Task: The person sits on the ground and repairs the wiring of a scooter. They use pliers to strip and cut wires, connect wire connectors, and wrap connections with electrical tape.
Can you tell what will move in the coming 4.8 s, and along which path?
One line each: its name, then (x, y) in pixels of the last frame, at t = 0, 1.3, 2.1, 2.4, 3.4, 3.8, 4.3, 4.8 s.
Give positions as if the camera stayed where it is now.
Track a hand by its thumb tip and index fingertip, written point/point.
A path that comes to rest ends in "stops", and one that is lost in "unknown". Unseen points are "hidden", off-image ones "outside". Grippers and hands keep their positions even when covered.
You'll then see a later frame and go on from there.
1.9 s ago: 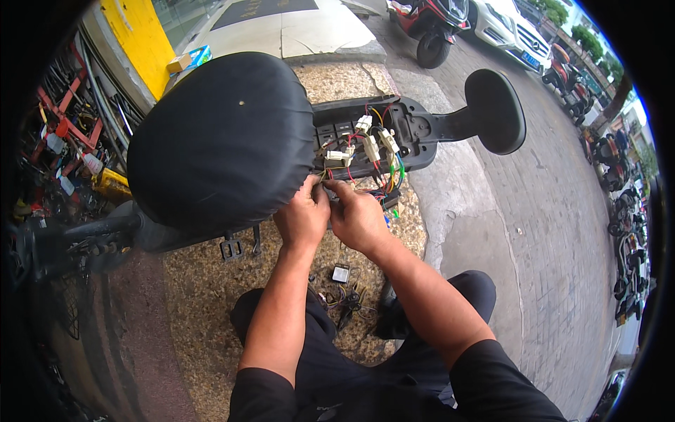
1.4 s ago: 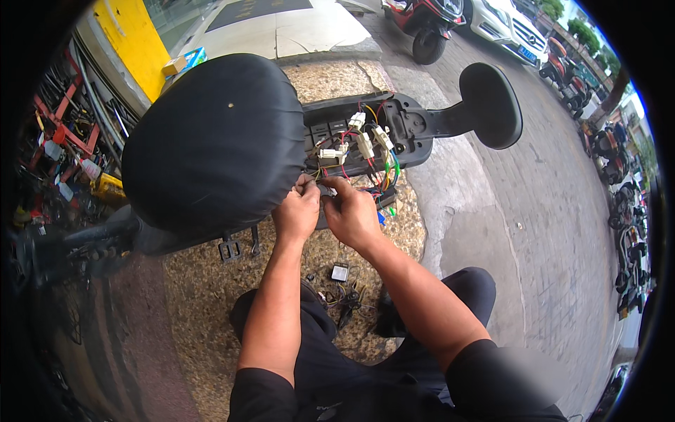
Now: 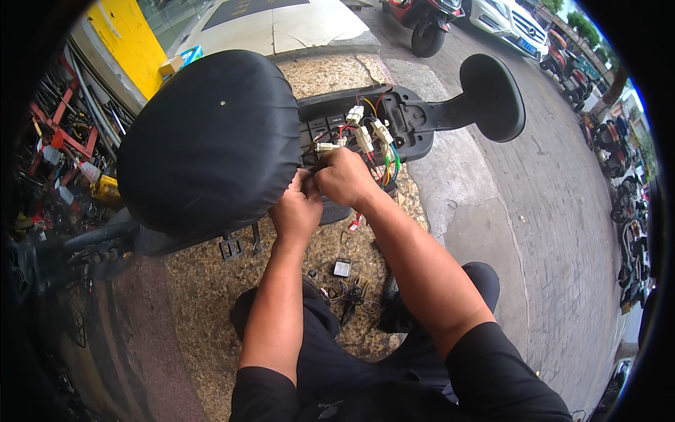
thin black wire lead: (312, 177) (301, 176) (302, 176) (298, 176) (297, 178) (296, 176) (298, 171) (301, 172)
left hand: (312, 179)/(308, 177) (303, 176)/(303, 178) (301, 184)/(301, 181) (297, 182)/(295, 176) (299, 181)/(296, 182) (293, 184)/(290, 182) (297, 178)/(292, 180) (301, 173)/(298, 177)
right hand: (320, 177)/(321, 176) (337, 242)/(335, 234) (350, 248)/(350, 241) (353, 251)/(351, 246) (350, 255)/(353, 247) (355, 254)/(354, 247) (363, 241)/(366, 233) (369, 233)/(371, 226)

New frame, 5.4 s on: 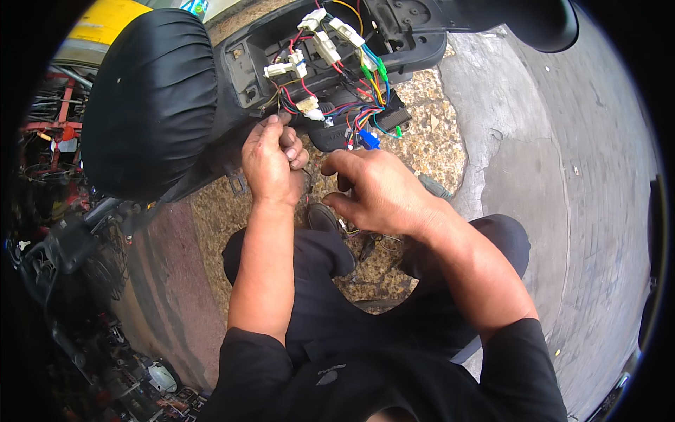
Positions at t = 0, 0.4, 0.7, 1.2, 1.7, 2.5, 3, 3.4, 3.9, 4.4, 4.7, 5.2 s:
black-handled scissors: hidden hidden hidden hidden hidden hidden hidden (377, 232) (366, 166) (375, 148) (366, 158) (347, 160)
thin black wire lead: (278, 113) (288, 142) (313, 159) (299, 129) (273, 132) (266, 126) (274, 123) (277, 122) (331, 138) (325, 134) (327, 132) (319, 131)
left hand: (275, 115)/(285, 117) (272, 127)/(284, 128) (302, 157)/(309, 145) (291, 138)/(292, 142) (264, 141)/(281, 142) (261, 138)/(269, 136) (268, 131)/(275, 130) (275, 128)/(280, 129) (327, 145)/(333, 140) (318, 139)/(319, 129) (320, 137)/(322, 135) (317, 136)/(320, 137)
right hand: (336, 196)/(332, 174) (325, 203)/(320, 195) (327, 176)/(335, 179) (353, 208)/(360, 206) (368, 241)/(373, 240) (373, 237)/(376, 237) (379, 236)/(376, 231) (377, 233)/(361, 213) (372, 190)/(366, 164) (376, 175)/(374, 151) (373, 182)/(366, 152) (356, 185)/(352, 160)

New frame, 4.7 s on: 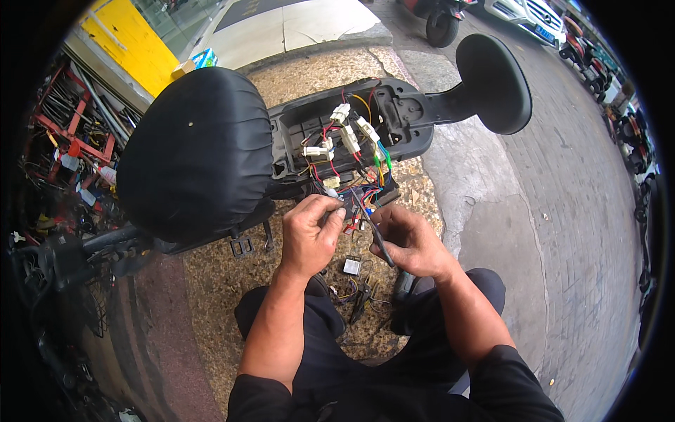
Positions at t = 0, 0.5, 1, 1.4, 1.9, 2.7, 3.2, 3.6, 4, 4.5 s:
black-handled scissors: (372, 228) (358, 229) (355, 230) (353, 233) (352, 234) (352, 229) (358, 226) (361, 223) (401, 217) (399, 220)
thin black wire lead: (343, 207) (336, 206) (337, 206) (335, 206) (336, 206) (337, 203) (339, 207) (331, 205) (332, 203) (323, 208)
left hand: (337, 210)/(338, 209) (335, 210)/(337, 210) (341, 208)/(331, 218) (338, 210)/(325, 219) (339, 209)/(319, 220) (336, 205)/(318, 217) (337, 204)/(320, 216) (328, 207)/(317, 220) (335, 207)/(311, 220) (326, 214)/(318, 203)
right hand: (378, 246)/(372, 223) (365, 249)/(361, 230) (364, 250)/(354, 231) (360, 251)/(349, 227) (356, 251)/(353, 225) (356, 247)/(357, 225) (358, 246)/(361, 222) (363, 244)/(367, 220) (389, 220)/(399, 196) (388, 232)/(397, 207)

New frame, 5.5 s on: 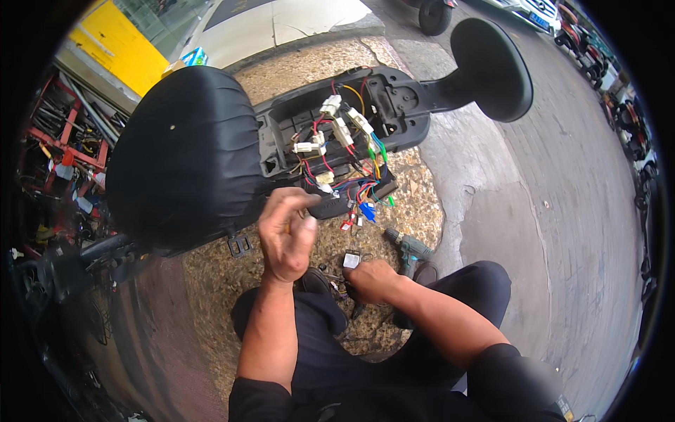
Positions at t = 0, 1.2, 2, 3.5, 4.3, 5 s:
thin black wire lead: (306, 206) (292, 175) (295, 184) (301, 187) stops
left hand: (309, 217)/(313, 205) (288, 187)/(287, 191) (297, 190)/(297, 193) (356, 253)/(345, 220) (361, 255)/(347, 229) (345, 262)/(330, 257)
right hand: (358, 288)/(356, 280) (361, 250)/(363, 250) (379, 226)/(383, 225) (378, 233)/(375, 223) (382, 237)/(380, 227) (393, 226)/(370, 211)

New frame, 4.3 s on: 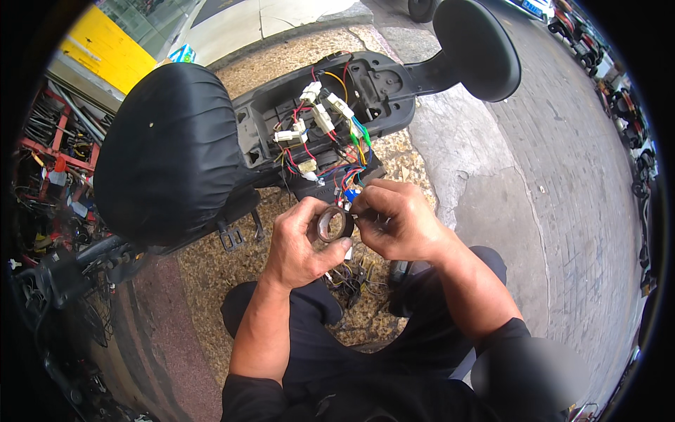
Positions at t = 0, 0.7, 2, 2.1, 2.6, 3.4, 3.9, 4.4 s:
roll of black electrical tape: (335, 224) (329, 229) (115, 160) (107, 152) (130, 133) stops
strip of black electrical tape: hidden (358, 215) (344, 212) (341, 215) (341, 200) (337, 218) (334, 206) (289, 172)
left hand: (347, 242)/(332, 217) (329, 250)/(315, 245) (145, 184)/(119, 169) (135, 147)/(113, 142) (166, 162)/(135, 156) (334, 223)/(331, 227) (293, 204)/(289, 202) (276, 166)/(276, 166)
right hand: (368, 223)/(365, 213) (377, 211)/(353, 197) (343, 217)/(348, 226) (341, 219)/(346, 227) (340, 203)/(345, 210) (344, 217)/(340, 215) (338, 204)/(344, 210) (288, 171)/(289, 179)

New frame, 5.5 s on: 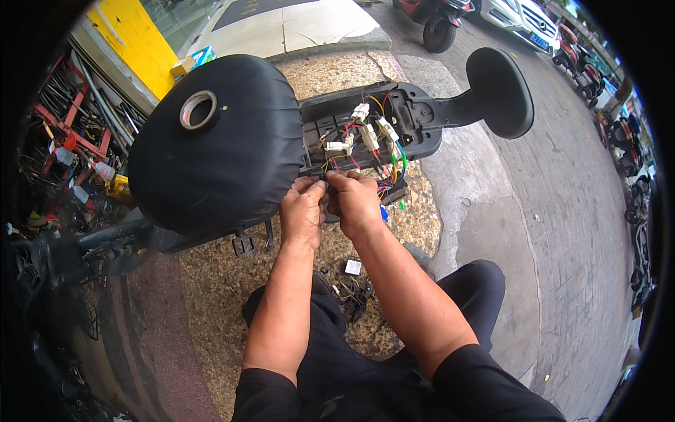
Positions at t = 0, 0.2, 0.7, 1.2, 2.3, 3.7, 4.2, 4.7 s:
left hand: (322, 181)/(321, 178) (321, 180)/(321, 177) (320, 182)/(323, 174) (320, 183)/(327, 173) (322, 181)/(325, 174) (325, 190)/(330, 186) (324, 172)/(325, 176) (321, 166)/(325, 169)
right hand: (329, 171)/(329, 178) (330, 170)/(328, 177) (327, 175)/(328, 177) (327, 161)/(333, 157) (331, 201)/(330, 176) (332, 167)/(342, 174) (331, 185)/(335, 187) (327, 207)/(330, 205)

